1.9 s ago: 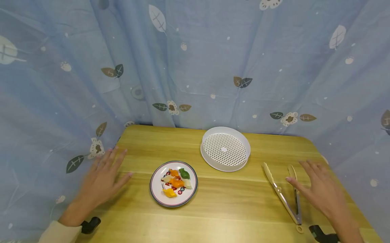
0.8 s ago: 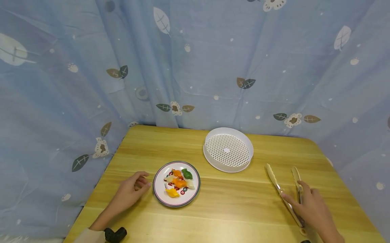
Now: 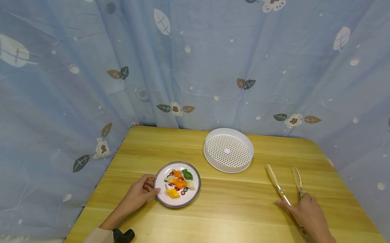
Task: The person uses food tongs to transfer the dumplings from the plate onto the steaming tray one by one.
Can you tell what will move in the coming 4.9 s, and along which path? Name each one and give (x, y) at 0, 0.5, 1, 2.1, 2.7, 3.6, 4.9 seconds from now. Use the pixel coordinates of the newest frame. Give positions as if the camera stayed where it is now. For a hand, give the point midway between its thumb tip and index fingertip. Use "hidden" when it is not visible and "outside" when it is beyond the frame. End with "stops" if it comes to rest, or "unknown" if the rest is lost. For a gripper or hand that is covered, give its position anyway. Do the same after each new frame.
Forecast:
metal tongs with cream tips: (281, 192) (281, 192) (286, 188) (273, 182) (262, 182) (241, 186) (218, 201)
right hand: (288, 203) (289, 202) (293, 194) (277, 189) (264, 184) (243, 188) (219, 198)

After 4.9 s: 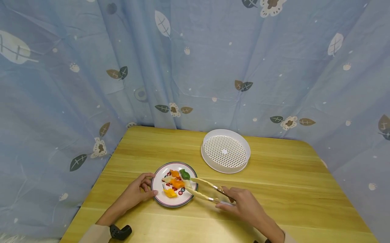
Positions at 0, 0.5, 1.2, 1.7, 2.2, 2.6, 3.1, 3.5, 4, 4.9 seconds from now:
metal tongs with cream tips: (216, 200) (213, 198) (212, 197) (214, 196) (218, 192) (224, 183) (233, 170) (240, 165) (244, 158) (244, 152)
white dumpling: (188, 184) (188, 184) (188, 182) (190, 182) (193, 175) (200, 163) (211, 149) (221, 144) (228, 141) (231, 140)
right hand: (216, 198) (213, 197) (212, 195) (215, 195) (219, 191) (226, 182) (236, 170) (242, 164) (247, 158) (247, 158)

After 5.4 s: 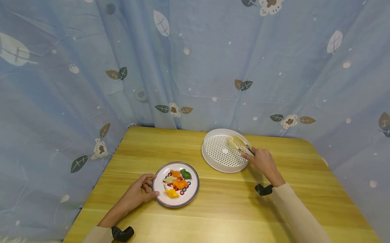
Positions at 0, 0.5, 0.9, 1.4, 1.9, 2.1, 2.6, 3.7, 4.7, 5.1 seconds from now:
metal tongs with cream tips: (241, 151) (242, 154) (235, 162) (225, 175) (219, 182) (216, 183) (210, 189) (209, 187) (216, 180) (219, 175)
green dumpling: (186, 174) (186, 174) (186, 174) (186, 174) (186, 174) (186, 174) (186, 174) (186, 174) (192, 164) (196, 158)
right hand: (246, 156) (244, 157) (236, 160) (226, 174) (220, 182) (217, 184) (212, 190) (210, 187) (216, 182) (220, 176)

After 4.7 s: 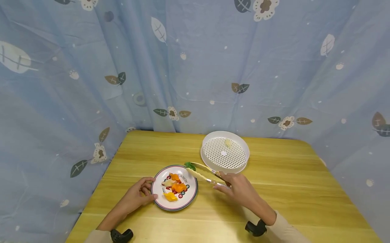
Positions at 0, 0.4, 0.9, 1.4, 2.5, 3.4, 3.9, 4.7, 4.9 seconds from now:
metal tongs with cream tips: (213, 182) (217, 177) (224, 168) (232, 162) (235, 152) (232, 152) (231, 154) (221, 165) (219, 169)
green dumpling: (190, 166) (194, 160) (204, 149) (214, 143) (222, 139) (220, 140) stops
right hand: (214, 183) (217, 178) (227, 167) (234, 161) (237, 152) (235, 153) (234, 153) (222, 163) (219, 167)

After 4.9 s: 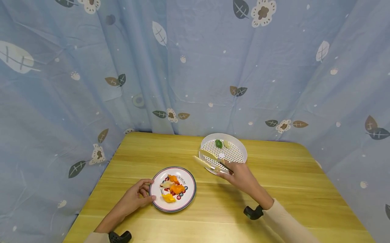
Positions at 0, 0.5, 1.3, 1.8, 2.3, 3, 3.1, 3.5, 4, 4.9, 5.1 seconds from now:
metal tongs with cream tips: (217, 170) (210, 181) (208, 197) (204, 199) (206, 197) (208, 190) (210, 187) (216, 179) (222, 170) (228, 160) (228, 158)
orange dumpling: (177, 189) (177, 189) (177, 189) (178, 188) (178, 185) (183, 176) (184, 173) (192, 162) (201, 151) (212, 144) (214, 144)
right hand: (217, 169) (214, 184) (211, 198) (204, 197) (207, 198) (210, 191) (212, 190) (217, 177) (224, 168) (230, 159) (230, 157)

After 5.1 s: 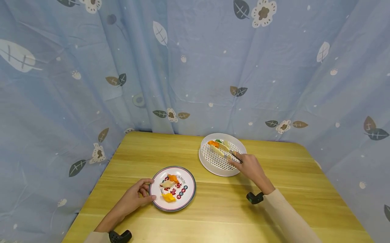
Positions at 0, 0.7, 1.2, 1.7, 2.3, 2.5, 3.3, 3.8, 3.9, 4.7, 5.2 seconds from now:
metal tongs with cream tips: (228, 158) (227, 157) (226, 158) (225, 159) (211, 174) (207, 178) (199, 189) (199, 191) (199, 191) (196, 191) (200, 186)
orange dumpling: (173, 178) (173, 178) (173, 178) (173, 178) (173, 178) (173, 178) (173, 178) (173, 178) (173, 178) (174, 176) (177, 170)
right hand: (229, 157) (229, 157) (229, 157) (227, 158) (212, 172) (209, 180) (199, 187) (199, 189) (199, 189) (197, 189) (200, 186)

